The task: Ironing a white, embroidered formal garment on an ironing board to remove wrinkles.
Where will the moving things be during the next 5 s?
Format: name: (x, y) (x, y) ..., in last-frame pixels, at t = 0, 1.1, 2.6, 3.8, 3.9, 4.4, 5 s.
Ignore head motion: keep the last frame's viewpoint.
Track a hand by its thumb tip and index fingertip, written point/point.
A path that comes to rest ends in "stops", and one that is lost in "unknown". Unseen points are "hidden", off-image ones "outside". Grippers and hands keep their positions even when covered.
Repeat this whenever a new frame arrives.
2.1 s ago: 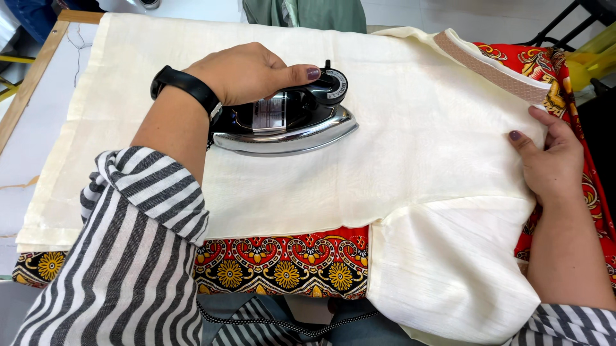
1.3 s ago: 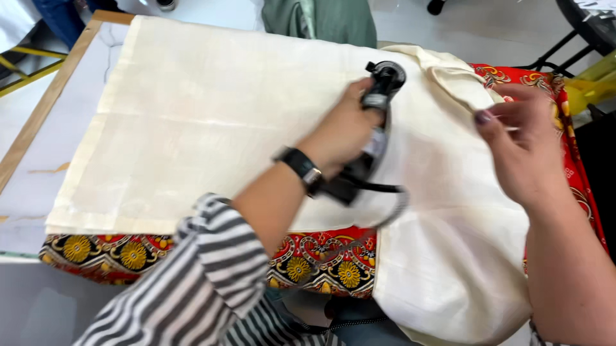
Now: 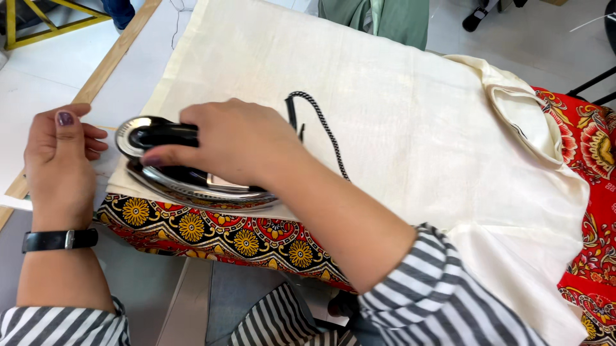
black and chrome iron: (197, 171) (456, 115) (579, 198) (535, 145) (528, 140) (521, 139) (468, 152)
left hand: (65, 109)/(85, 111) (228, 148)/(203, 111) (226, 153)/(202, 114) (227, 150)/(200, 113) (227, 150)/(200, 113) (228, 150)/(201, 113) (237, 154)/(205, 115)
right hand: (143, 154)/(203, 152) (458, 65)/(478, 90) (596, 175)/(607, 184) (541, 97)/(559, 106) (535, 93)/(554, 113) (523, 103)/(534, 110) (456, 129)/(475, 137)

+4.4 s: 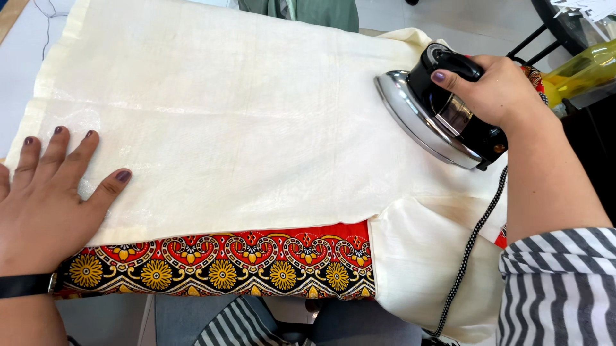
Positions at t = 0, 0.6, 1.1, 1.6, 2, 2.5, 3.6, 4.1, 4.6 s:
black and chrome iron: (443, 111) (385, 134) (378, 154) (508, 153) (518, 193) (509, 139) (414, 164) (365, 103) (362, 169)
left hand: (124, 171)/(89, 132) (134, 174)/(93, 134) (312, 184)/(304, 135) (318, 196)/(312, 148) (318, 196)/(312, 147) (318, 196)/(312, 147) (313, 195)/(299, 143) (298, 173)/(283, 127) (261, 139)/(253, 96)
right hand: (437, 74)/(451, 79) (367, 112)/(391, 117) (355, 123)/(389, 130) (511, 105)/(537, 129) (524, 150)/(539, 170) (515, 88)/(540, 117) (399, 152)/(424, 146) (344, 68)/(372, 72) (342, 159)/(376, 157)

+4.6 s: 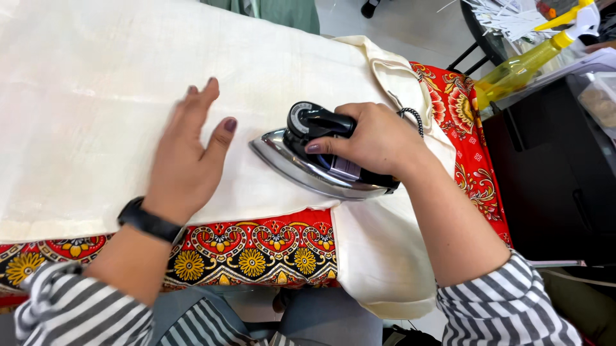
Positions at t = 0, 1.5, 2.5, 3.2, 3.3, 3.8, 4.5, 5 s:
black and chrome iron: (325, 156) (435, 162) (332, 94) (330, 158) (331, 154) (338, 133) (431, 126) (442, 173)
left hand: (229, 125)/(219, 84) (261, 167)/(257, 124) (257, 160)/(252, 121) (308, 114)/(301, 93) (301, 105)/(301, 92) (279, 92)/(279, 64) (326, 179)/(323, 137) (326, 185)/(321, 137)
right hand: (306, 146)/(338, 145) (434, 155)/(440, 147) (314, 61)/(334, 67) (310, 141)/(335, 139) (309, 141)/(334, 139) (322, 110)/(343, 110) (428, 93)/(450, 103) (446, 161)/(451, 146)

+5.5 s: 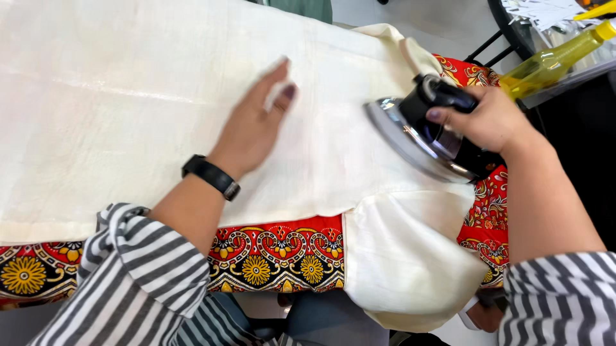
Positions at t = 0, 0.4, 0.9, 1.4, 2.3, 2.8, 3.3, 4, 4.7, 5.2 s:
black and chrome iron: (433, 132) (377, 128) (342, 105) (335, 150) (347, 78) (335, 162) (343, 145) (419, 186) (500, 269) (527, 241)
white embroidered shirt: (241, 120) (241, 120) (241, 120) (241, 120) (241, 120) (241, 120) (241, 120) (241, 120) (241, 120) (268, 123)
left hand: (289, 93)/(285, 60) (192, 40)/(215, 42) (209, 44)/(211, 22) (285, 7)/outside (259, 57)/outside (273, 66)/(279, 29) (316, 124)/(306, 83) (368, 144)/(377, 71) (366, 240)/(396, 201) (364, 243)/(371, 214)
right hand: (435, 117)/(447, 113) (369, 103)/(386, 104) (326, 83)/(347, 84) (326, 134)/(360, 129) (332, 47)/(359, 51) (324, 155)/(362, 151) (321, 125)/(361, 132) (417, 156)/(442, 170) (535, 233)/(550, 258) (560, 205)/(580, 225)

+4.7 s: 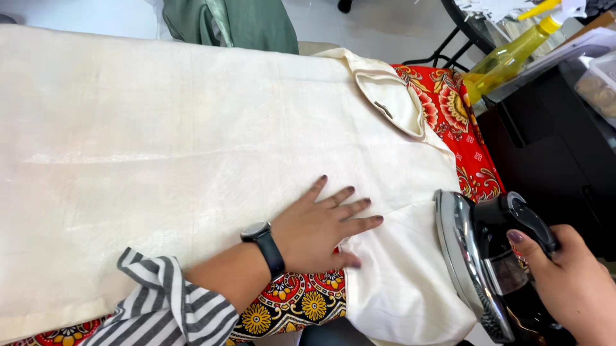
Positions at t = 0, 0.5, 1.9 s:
black and chrome iron: (493, 269) (513, 238) (497, 214)
left hand: (359, 266)/(381, 221) (357, 269)/(359, 239) (243, 151)/(244, 150)
right hand: (517, 230)/(537, 251) (535, 199)/(558, 215) outside/(600, 247)

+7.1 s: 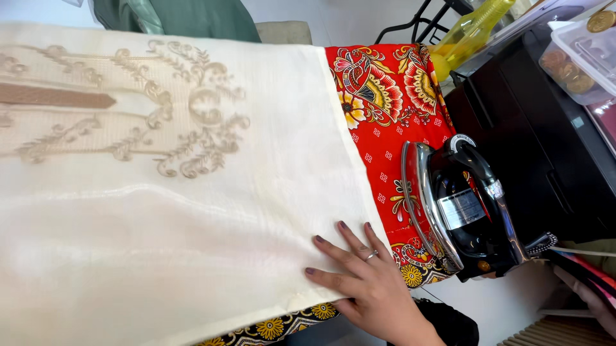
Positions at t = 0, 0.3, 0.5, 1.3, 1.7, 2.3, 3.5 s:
black and chrome iron: (460, 207) (460, 207) (460, 207) (460, 207) (460, 207) (459, 211) (391, 162)
white embroidered shirt: (188, 183) (188, 183) (188, 183) (249, 169) (235, 181) (223, 188) (223, 187)
right hand: (340, 292)/(306, 274) (333, 284)/(324, 274) (352, 271)/(344, 268) (379, 269)/(368, 266) (390, 270)/(384, 263) (469, 194)/(494, 146) (392, 140)/(407, 107)

